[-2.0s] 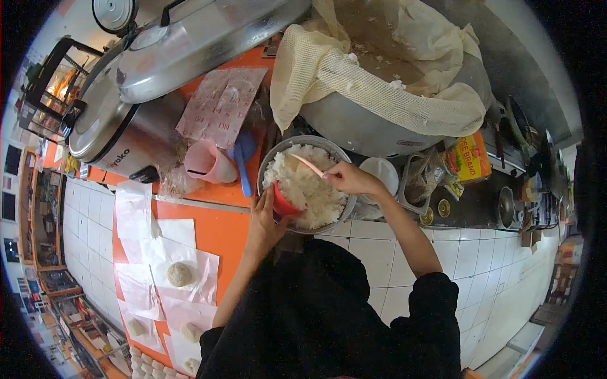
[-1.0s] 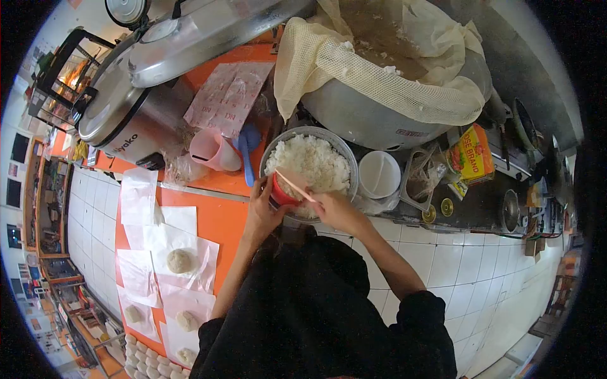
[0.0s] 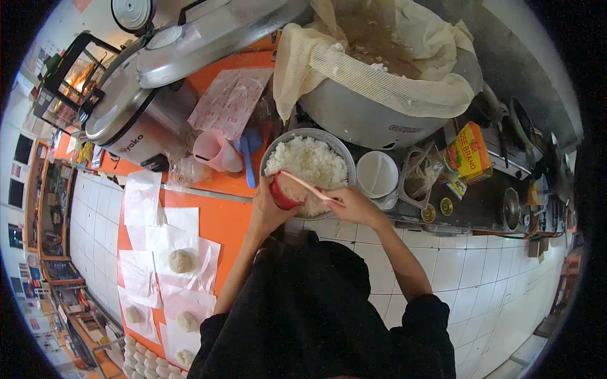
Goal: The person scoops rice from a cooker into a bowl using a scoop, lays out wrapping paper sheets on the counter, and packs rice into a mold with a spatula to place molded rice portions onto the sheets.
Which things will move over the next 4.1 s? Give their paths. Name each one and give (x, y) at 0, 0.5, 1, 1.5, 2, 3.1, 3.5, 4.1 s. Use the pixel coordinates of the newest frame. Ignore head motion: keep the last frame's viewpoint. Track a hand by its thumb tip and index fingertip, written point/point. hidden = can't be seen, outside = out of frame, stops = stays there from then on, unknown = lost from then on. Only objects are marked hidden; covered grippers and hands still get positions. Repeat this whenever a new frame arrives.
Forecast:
red plastic rice mold cup: (285, 191) (274, 183) (199, 210) (135, 267) (133, 277) (261, 180) (280, 182) (287, 181)
pink rice paddle: (307, 187) (297, 179) (209, 195) (190, 206) (222, 225) (355, 166) (334, 157) (327, 174)
left hand: (301, 205)/(276, 177) (292, 201)/(258, 179) (221, 217)/(181, 212) (131, 279)/(132, 263) (138, 272)/(126, 279) (275, 198)/(251, 163) (286, 200)/(271, 163) (296, 198)/(277, 163)
right hand: (325, 204)/(322, 198) (314, 205)/(311, 189) (237, 224)/(223, 204) (208, 234)/(207, 217) (230, 245)/(233, 229) (369, 177)/(369, 170) (344, 160)/(350, 162) (330, 172)/(335, 178)

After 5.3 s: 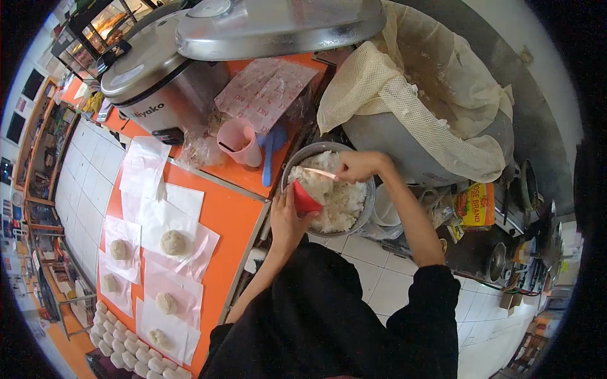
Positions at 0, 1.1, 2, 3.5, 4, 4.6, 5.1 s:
red plastic rice mold cup: (304, 199) (300, 201) (301, 202) (164, 209) (116, 179) (133, 160) (113, 150)
pink rice paddle: (322, 173) (331, 205) (319, 204) (170, 211) (250, 185) (272, 197) (315, 211)
left hand: (315, 214)/(292, 184) (309, 218)/(295, 180) (311, 219)/(295, 183) (176, 217)/(154, 199) (115, 175)/(113, 175) (142, 159)/(126, 154) (118, 147)/(109, 148)
right hand: (337, 180)/(349, 184) (347, 226)/(344, 220) (335, 223)/(331, 213) (199, 231)/(187, 212) (259, 213)/(264, 201) (283, 225)/(284, 213) (325, 244)/(328, 230)

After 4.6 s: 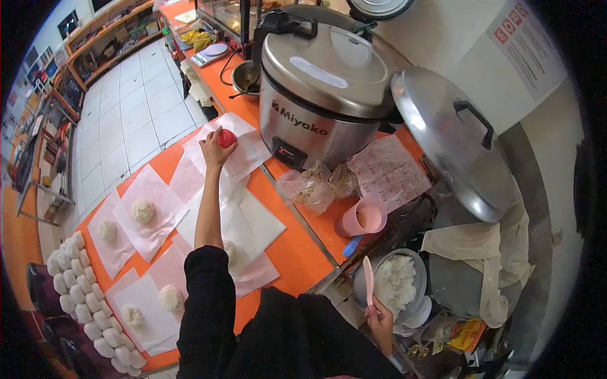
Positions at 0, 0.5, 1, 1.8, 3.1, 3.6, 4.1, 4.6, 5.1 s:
red plastic rice mold cup: (226, 139) (221, 119) (351, 283) (378, 266) (403, 294) (400, 295) (407, 296) (412, 292) (407, 294)
pink rice paddle: (369, 280) (387, 302) (424, 294) (393, 283) (410, 313) (422, 306) (421, 302) (420, 309) (418, 302)
left hand: (236, 146)/(222, 128) (230, 121)/(215, 112) (355, 269)/(353, 265) (387, 259)/(376, 254) (411, 284)/(405, 280) (406, 281)/(405, 283) (410, 290)/(411, 283) (412, 299)/(412, 276) (409, 299)/(409, 280)
right hand: (370, 307)/(370, 296) (384, 330)/(387, 319) (427, 311)/(428, 305) (395, 282)/(392, 287) (408, 320)/(413, 310) (413, 331)/(424, 316) (419, 327)/(416, 319) (406, 332)/(413, 319) (413, 324)/(414, 315)

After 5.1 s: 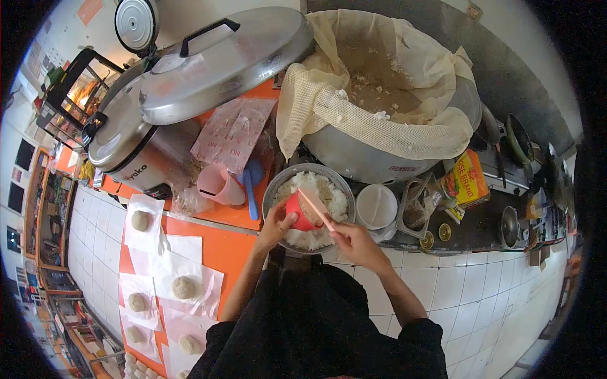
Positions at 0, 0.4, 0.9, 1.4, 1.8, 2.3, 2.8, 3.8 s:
red plastic rice mold cup: (302, 211) (301, 212) (296, 208) (293, 197) (279, 206) (230, 227) (152, 285) (143, 256)
pink rice paddle: (318, 210) (320, 214) (313, 205) (310, 202) (319, 194) (240, 230) (230, 245) (262, 253)
left hand: (299, 217)/(297, 197) (293, 207)/(289, 205) (284, 200)/(284, 201) (291, 210)/(285, 186) (263, 223)/(269, 194) (219, 240)/(226, 219) (143, 295)/(149, 276) (151, 255)/(133, 255)
right hand: (334, 236)/(330, 225) (335, 241)/(333, 232) (332, 229)/(328, 219) (322, 232)/(318, 215) (329, 221)/(322, 216) (264, 251)/(257, 240) (247, 265)/(243, 250) (274, 272)/(275, 258)

